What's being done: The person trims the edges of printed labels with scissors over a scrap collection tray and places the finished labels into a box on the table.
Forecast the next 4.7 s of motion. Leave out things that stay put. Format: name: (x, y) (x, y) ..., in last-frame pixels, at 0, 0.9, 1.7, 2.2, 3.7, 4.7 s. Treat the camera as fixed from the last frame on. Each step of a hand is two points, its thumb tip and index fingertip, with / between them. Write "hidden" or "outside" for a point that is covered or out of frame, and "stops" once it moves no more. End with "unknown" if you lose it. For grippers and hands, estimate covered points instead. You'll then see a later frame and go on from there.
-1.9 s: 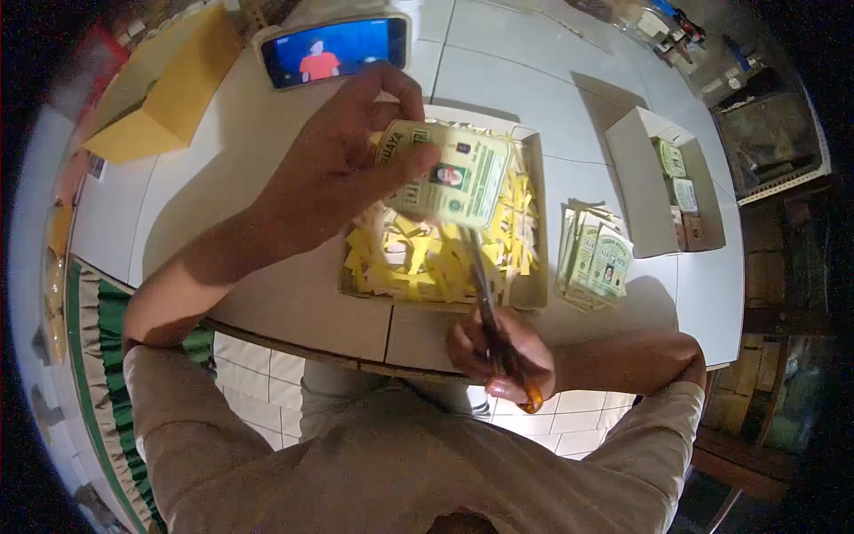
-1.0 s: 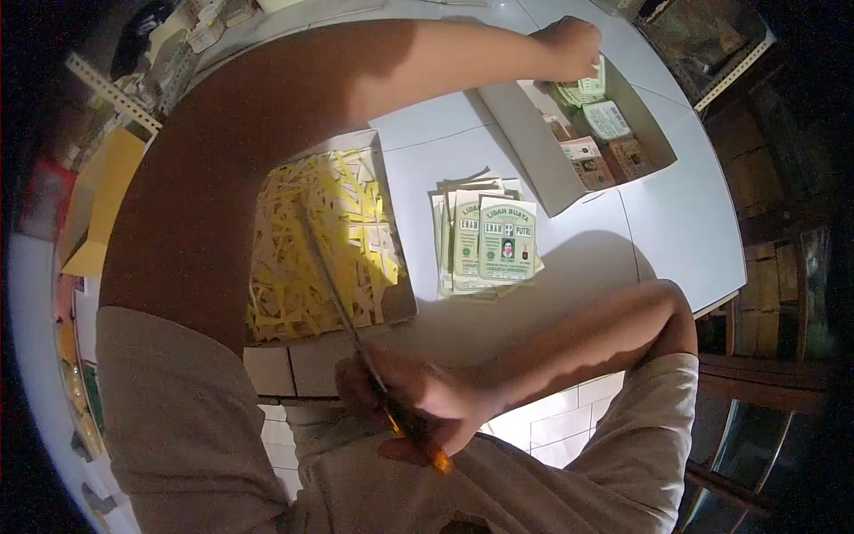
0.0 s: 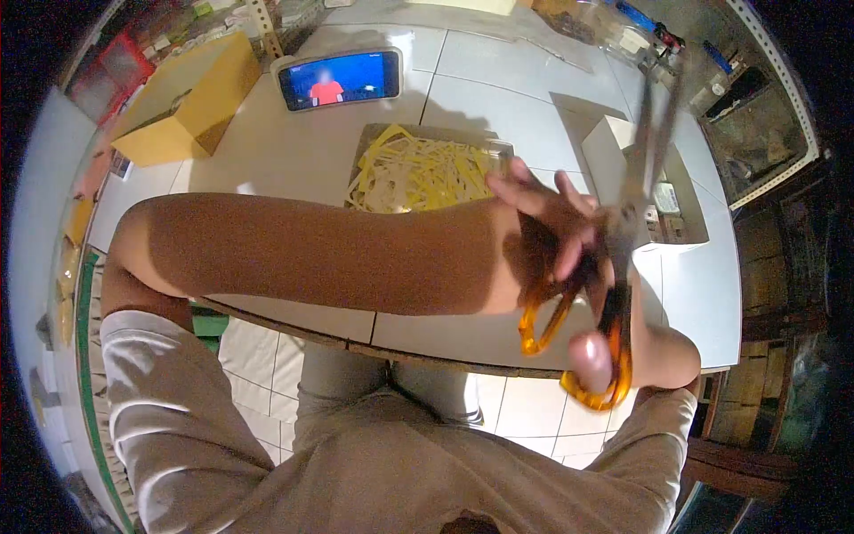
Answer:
scissors with amber handles: (621, 234) (616, 233) (456, 361) (455, 352) (440, 265) (448, 278)
pale green printed label: hidden hidden (587, 265) (583, 252) (370, 224) (374, 243)
left hand: (527, 259)/(558, 232) (557, 225)/(586, 188) (588, 253)/(602, 225) (590, 243)/(609, 227) (370, 246)/(386, 219) (372, 268)/(391, 237)
right hand: (517, 350)/(517, 208) (535, 348)/(559, 235) (475, 453)/(453, 364) (461, 422)/(461, 379) (423, 368)/(418, 308) (426, 379)/(426, 323)

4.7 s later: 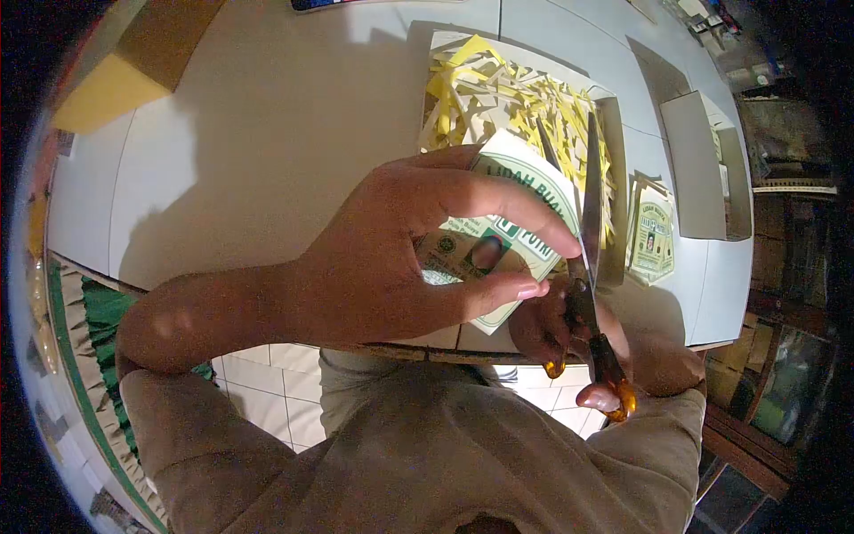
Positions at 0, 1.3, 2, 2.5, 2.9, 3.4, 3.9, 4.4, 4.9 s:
pale green printed label: (496, 236) (491, 236) (485, 236) (490, 248) (488, 248) (486, 245) (488, 257) (485, 260) (482, 262)
left hand: (510, 289)/(556, 251) (521, 291)/(548, 252) (517, 293)/(542, 250) (516, 307)/(542, 275) (513, 303)/(540, 272) (513, 302)/(536, 268) (514, 314)/(535, 283) (511, 314)/(534, 288) (505, 312)/(530, 291)
right hand: (557, 413)/(560, 348) (554, 410)/(559, 328) (569, 411)/(567, 354) (574, 423)/(580, 364) (562, 416)/(571, 362) (568, 410)/(567, 355) (570, 414)/(567, 361) (569, 418)/(563, 365) (557, 411)/(553, 356)

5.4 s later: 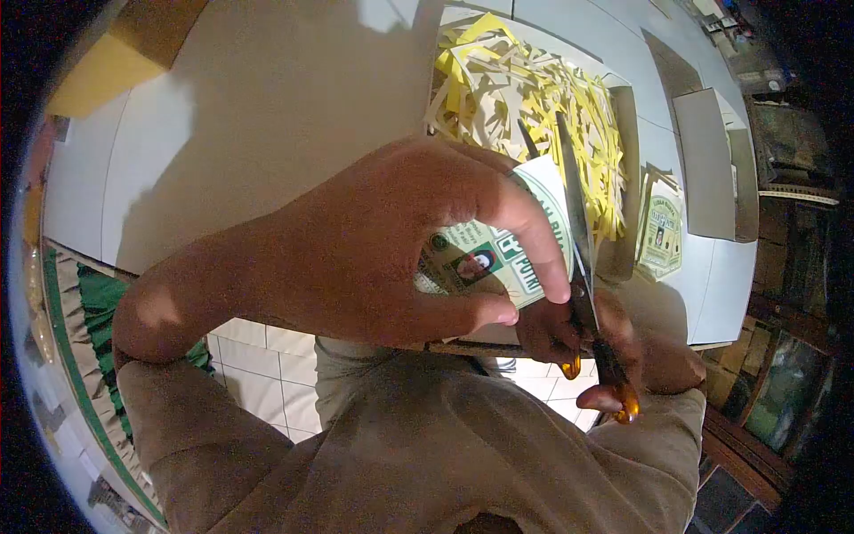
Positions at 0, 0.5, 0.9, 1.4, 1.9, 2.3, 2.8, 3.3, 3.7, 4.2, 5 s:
scissors with amber handles: (582, 290) (573, 291) (571, 288) (614, 273) stops
pale green printed label: (488, 252) (481, 257) (479, 253) (533, 192) (536, 208) (537, 209) (534, 209) (534, 217) (534, 219) (530, 224) (524, 220)
left hand: (513, 310)/(535, 284) (505, 318)/(530, 296) (499, 316)/(517, 293) (545, 253)/(557, 90) (545, 261)/(567, 121) (549, 264)/(569, 122) (546, 271)/(568, 127) (543, 282)/(572, 137) (543, 286)/(578, 148) (541, 295)/(571, 156) (553, 275)/(565, 148)
right hand: (551, 409)/(551, 354) (553, 411)/(535, 344) (551, 411)/(562, 355) (585, 408)/(586, 312) (579, 409)/(580, 335) (576, 411)/(578, 337) (585, 410)/(588, 335) (580, 408)/(584, 334) (571, 407)/(576, 334) (582, 409)/(586, 338) (567, 401)/(574, 315)

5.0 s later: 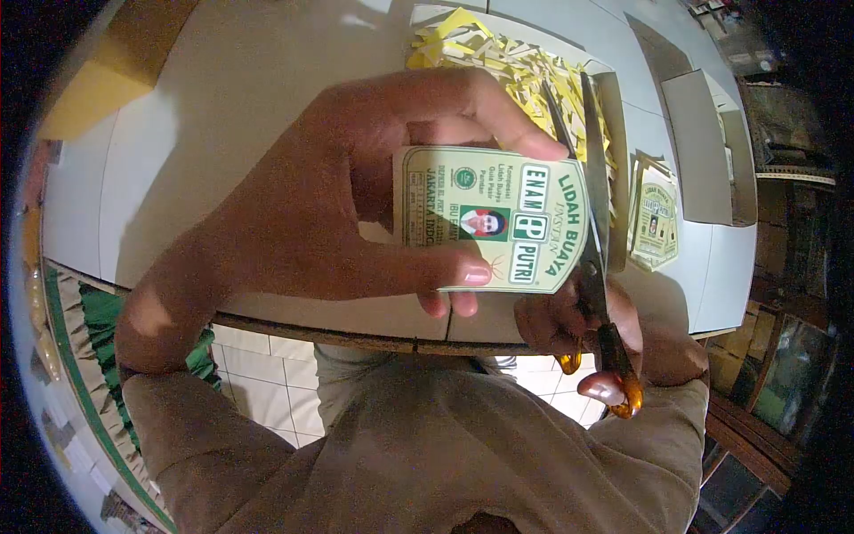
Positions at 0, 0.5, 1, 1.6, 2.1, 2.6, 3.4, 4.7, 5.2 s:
scissors with amber handles: (595, 270) (593, 267) (591, 271) (586, 275) (576, 257) (607, 236) (605, 230) (577, 288) (571, 284)
pale green printed label: (490, 219) (485, 215) (488, 231) (478, 228) (471, 213) (494, 141) (467, 82) (459, 150) (486, 223)
left hand: (520, 275)/(533, 140) (522, 280)/(536, 143) (516, 292)/(537, 163) (496, 303)/(531, 167) (491, 271)/(520, 153) (472, 153)/(473, 98) (455, 124)/(447, 20) (493, 154)/(413, 62) (503, 247)/(443, 157)
right hand: (557, 400)/(559, 312) (557, 396)/(560, 333) (565, 403)/(573, 342) (555, 403)/(564, 341) (570, 397)/(571, 335) (633, 338)/(588, 281) (628, 338)/(585, 278) (560, 408)/(538, 335) (556, 410)/(547, 344)

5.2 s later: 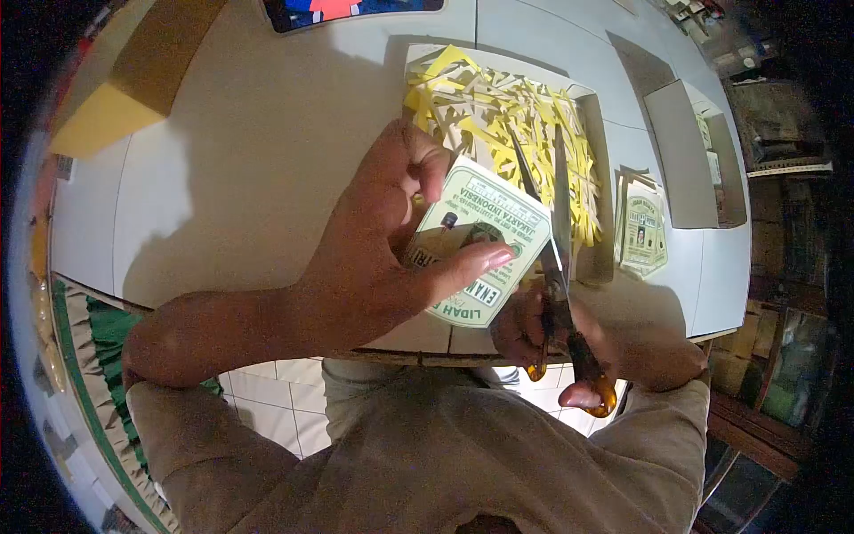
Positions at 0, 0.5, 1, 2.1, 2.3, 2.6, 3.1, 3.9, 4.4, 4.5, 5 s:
scissors with amber handles: (558, 294) (561, 289) (558, 288) (569, 293) (570, 293) (572, 293) (573, 294) (572, 294) (575, 291) stops
pale green printed label: (475, 243) (490, 251) (492, 253) (501, 271) (501, 269) (500, 263) (501, 264) (488, 259) (475, 224) (477, 215) (480, 201)
left hand: (491, 263)/(437, 188) (469, 276)/(458, 204) (478, 280)/(484, 233) (496, 325)/(503, 278) (490, 318)/(501, 274) (487, 311)/(501, 269) (486, 311)/(499, 274) (461, 307)/(476, 281) (467, 272)/(467, 144) (468, 255)/(442, 106) (491, 222)/(456, 97)
right hand: (551, 410)/(538, 350) (551, 402)/(513, 334) (540, 406)/(504, 325) (539, 408)/(501, 282) (546, 405)/(501, 280) (546, 406)/(513, 319) (545, 402)/(522, 330) (548, 421)/(515, 315) (563, 414)/(558, 343) stops

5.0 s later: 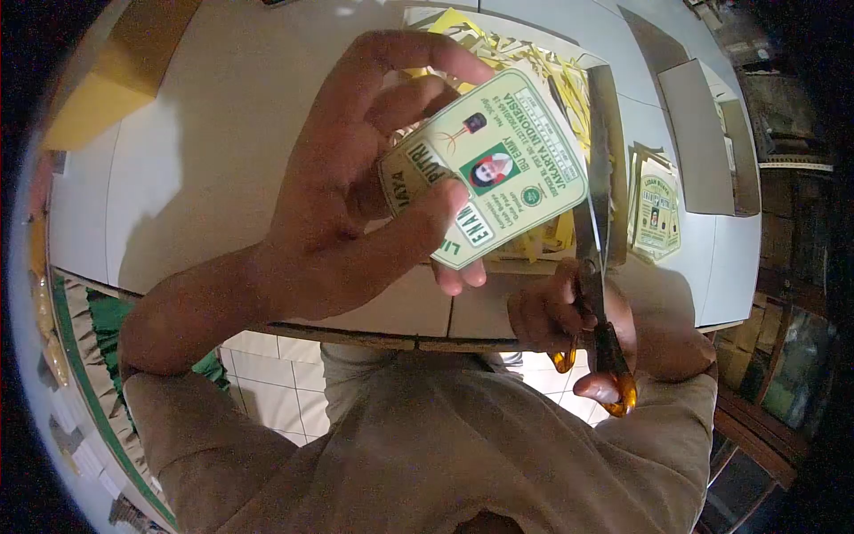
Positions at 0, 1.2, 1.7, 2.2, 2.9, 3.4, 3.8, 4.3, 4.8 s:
pale green printed label: (483, 168) (473, 155) (479, 179) (481, 181) (487, 200) (488, 207) (488, 207) (492, 219) (492, 219)
left hand: (496, 192)/(455, 51) (496, 180)/(473, 48) (481, 212)/(495, 66) (479, 228)/(497, 78) (477, 240)/(503, 101) (475, 240)/(505, 103) (478, 244)/(507, 109) (478, 255)/(515, 126) (478, 253)/(512, 125)
right hand: (563, 406)/(574, 335) (556, 408)/(565, 344) (568, 411)/(561, 340) (558, 410)/(553, 346) (557, 413)/(559, 348) (553, 408)/(543, 335) (546, 404)/(548, 342) (554, 404)/(552, 343) (551, 407)/(559, 344)

